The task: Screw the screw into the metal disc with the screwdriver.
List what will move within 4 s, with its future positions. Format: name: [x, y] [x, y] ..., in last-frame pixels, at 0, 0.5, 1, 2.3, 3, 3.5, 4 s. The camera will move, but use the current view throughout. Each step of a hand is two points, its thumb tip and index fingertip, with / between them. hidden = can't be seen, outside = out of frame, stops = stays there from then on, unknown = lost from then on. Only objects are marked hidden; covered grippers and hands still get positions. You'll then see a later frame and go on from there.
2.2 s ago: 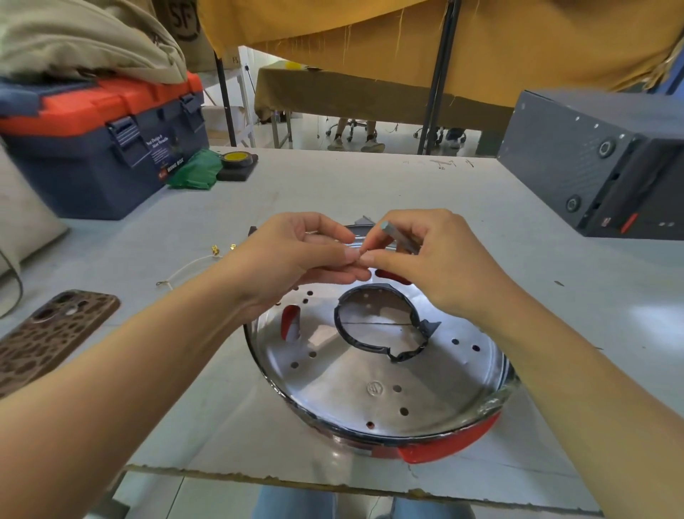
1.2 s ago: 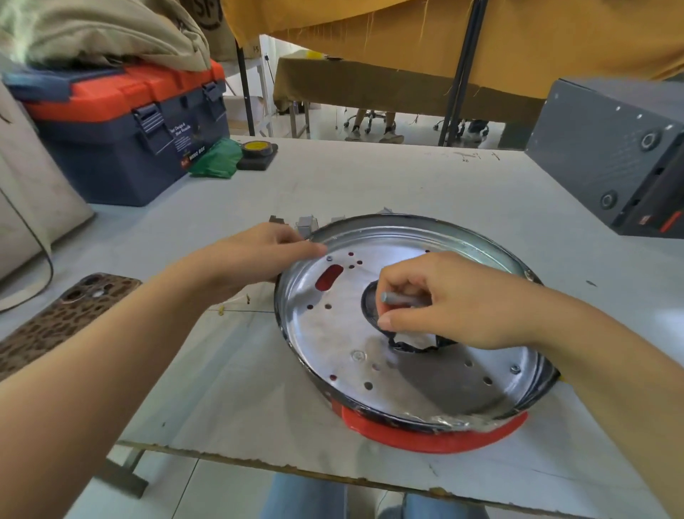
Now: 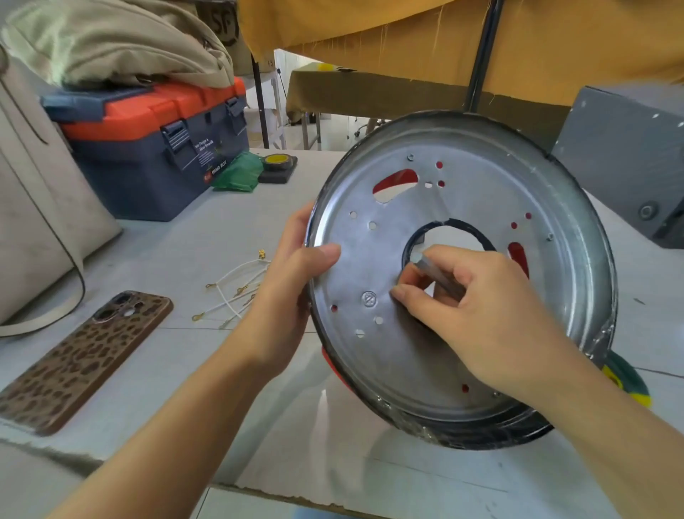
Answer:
metal disc with red plastic ring: [460, 278] [460, 287] [453, 292] [451, 294] [458, 310] [459, 327] [467, 342]
slim silver screwdriver: [440, 276] [439, 276] [432, 266] [355, 271] [355, 279] [355, 281] [359, 288]
left hand: [336, 251]/[348, 224] [337, 244]/[354, 233] [326, 241]/[348, 247] [323, 240]/[350, 258] [337, 246]/[362, 287] [341, 252]/[367, 292] [349, 266]/[371, 297]
right hand: [391, 285]/[413, 305] [389, 285]/[412, 305] [385, 279]/[392, 288] [320, 303]/[329, 308] [324, 310]/[332, 312] [330, 313]/[340, 316] [332, 325]/[337, 323]

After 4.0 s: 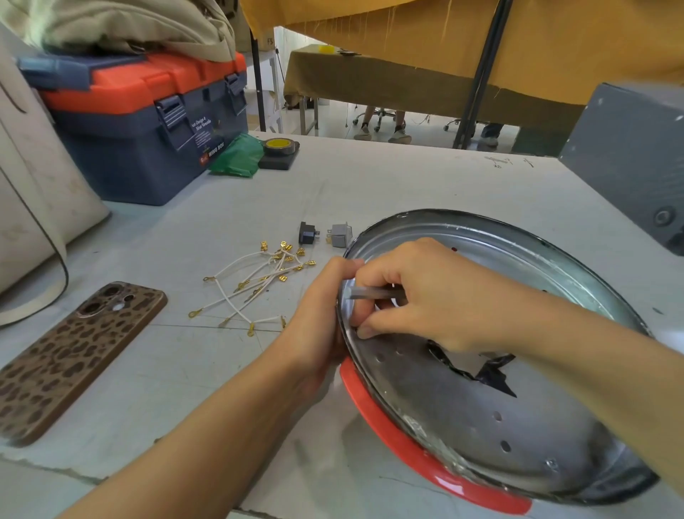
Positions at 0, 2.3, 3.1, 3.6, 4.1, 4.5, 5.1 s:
metal disc with red plastic ring: [497, 356] hidden hidden [514, 375] stops
slim silver screwdriver: [379, 292] [402, 279] [400, 280] [394, 286] [384, 297] [389, 292] [384, 302]
right hand: [348, 332]/[355, 330] [375, 294]/[387, 297] [370, 298]/[383, 302] [385, 303]/[372, 305] [346, 300]/[390, 302] [361, 310]/[378, 298] [338, 288]/[397, 300]

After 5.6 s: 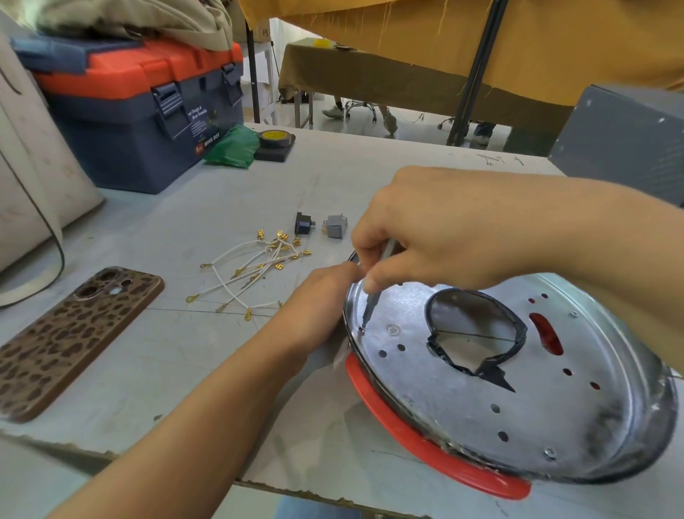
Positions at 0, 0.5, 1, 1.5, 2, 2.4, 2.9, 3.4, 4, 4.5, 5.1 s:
slim silver screwdriver: [379, 277] [384, 275] [379, 284] [379, 274] [380, 275] [374, 287] [384, 275] [375, 283] [384, 276] [371, 292] [384, 279]
left hand: [364, 279]/[371, 298] [365, 273]/[373, 295] [363, 268]/[369, 292] [363, 274]/[366, 296] [366, 272]/[374, 297] [359, 271]/[363, 295] [361, 278]/[363, 300] [362, 274]/[365, 303] [364, 281]/[375, 320] stops
right hand: [347, 284]/[381, 282] [367, 287]/[370, 284] [339, 271]/[388, 275] [349, 285]/[377, 286] [358, 290]/[365, 284] [335, 281]/[382, 281] [369, 291]/[376, 287] [341, 288]/[379, 283] [361, 294]/[374, 291] [337, 285]/[372, 278] [362, 292]/[382, 289]

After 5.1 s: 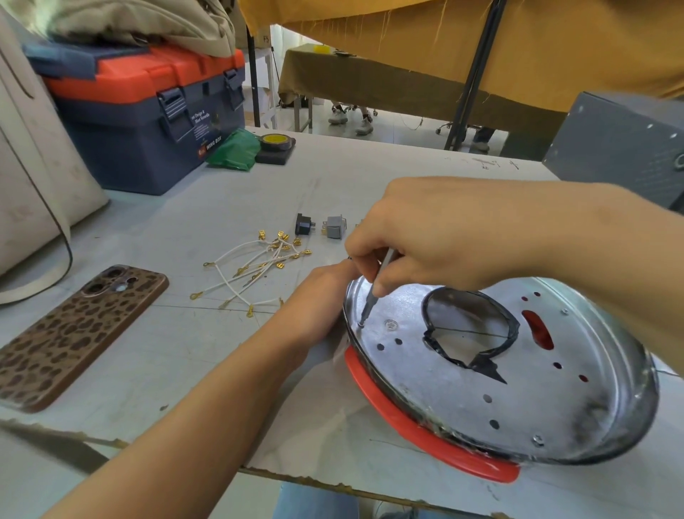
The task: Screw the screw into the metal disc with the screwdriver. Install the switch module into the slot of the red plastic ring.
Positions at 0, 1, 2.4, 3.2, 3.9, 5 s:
metal disc with red plastic ring: [494, 350] [494, 353] [453, 322] [569, 230] [467, 305] [469, 332]
slim silver screwdriver: [382, 274] [371, 281] [458, 219] outside [641, 299] [588, 291]
small screw: [360, 325] [360, 326] [331, 289] hidden hidden hidden
left hand: [364, 279]/[375, 315] [358, 286]/[365, 322] [355, 213]/[375, 233] outside [541, 355]/[532, 297] [515, 365]/[524, 351]
right hand: [360, 287]/[380, 283] [351, 283]/[349, 277] [465, 232]/[462, 239] [659, 168]/outside [576, 292]/[584, 303] [587, 290]/[581, 284]

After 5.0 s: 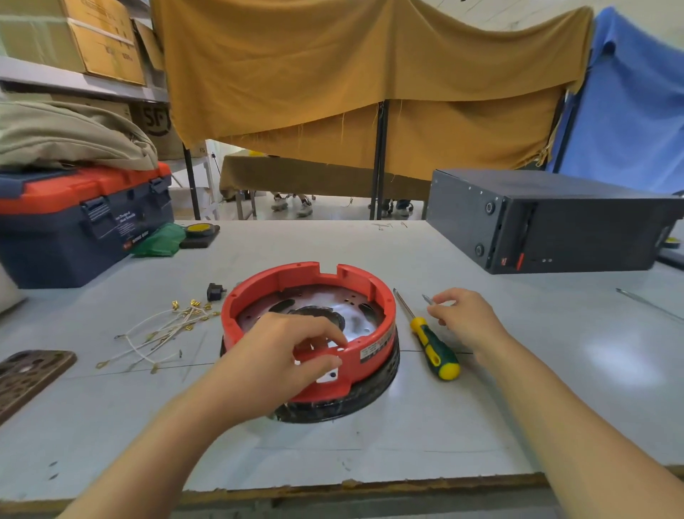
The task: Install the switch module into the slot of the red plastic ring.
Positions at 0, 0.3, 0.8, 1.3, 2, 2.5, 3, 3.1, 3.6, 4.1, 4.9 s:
metal disc with red plastic ring: [310, 337] [311, 336] [312, 337] [315, 334] [315, 325] [316, 319] [318, 314] [319, 313] [318, 315] [322, 319] [317, 330]
slim silver screwdriver: [433, 304] [421, 312] [419, 313] hidden hidden hidden hidden hidden hidden hidden hidden
grey rocker switch module: hidden hidden hidden hidden [237, 287] [247, 291] [238, 267] [236, 262] [251, 272] [272, 300] [287, 364]
left hand: [343, 355]/[352, 345] [343, 356]/[351, 347] [319, 361]/[336, 342] [297, 347]/[315, 340] [223, 305]/[236, 292] [248, 293]/[252, 273] [243, 277]/[242, 254] [244, 274]/[242, 248] [253, 276]/[259, 257] [266, 309]/[278, 288] [285, 377]/[292, 341]
right hand: [430, 303]/[428, 300] [441, 311]/[421, 315] [444, 317]/[420, 316] [395, 289]/[384, 287] [301, 336]/[317, 352] [285, 354]/[297, 348] [290, 346]/[296, 349] [293, 345]/[300, 347] [294, 344]/[297, 348] [300, 342]/[296, 338] [303, 345]/[286, 341]

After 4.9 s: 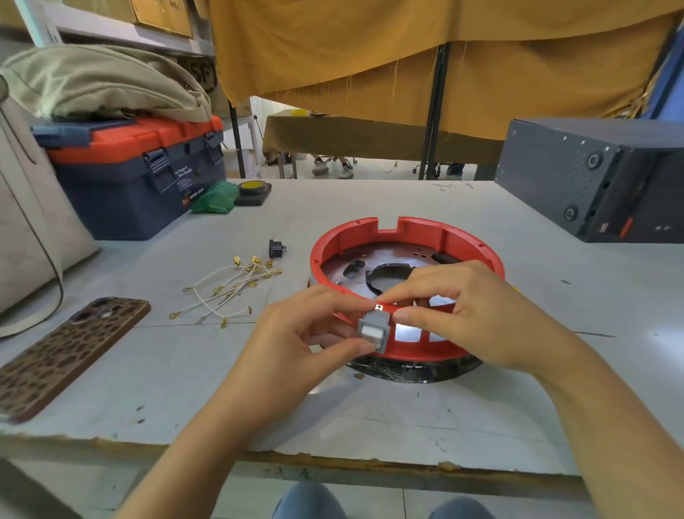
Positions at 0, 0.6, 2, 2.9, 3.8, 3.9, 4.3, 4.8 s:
left hand: [371, 344]/[381, 305] [375, 343]/[383, 304] [365, 315]/[378, 296] [369, 310]/[382, 296] [369, 315]/[380, 298] [369, 331]/[379, 298] [375, 338]/[379, 302] [377, 331]/[378, 302]
right hand: [390, 309]/[369, 304] [389, 315]/[370, 301] [390, 322]/[380, 314] [390, 319]/[380, 320] [389, 323]/[383, 311] [386, 335]/[385, 310] [377, 337]/[398, 327] [378, 333]/[395, 329]

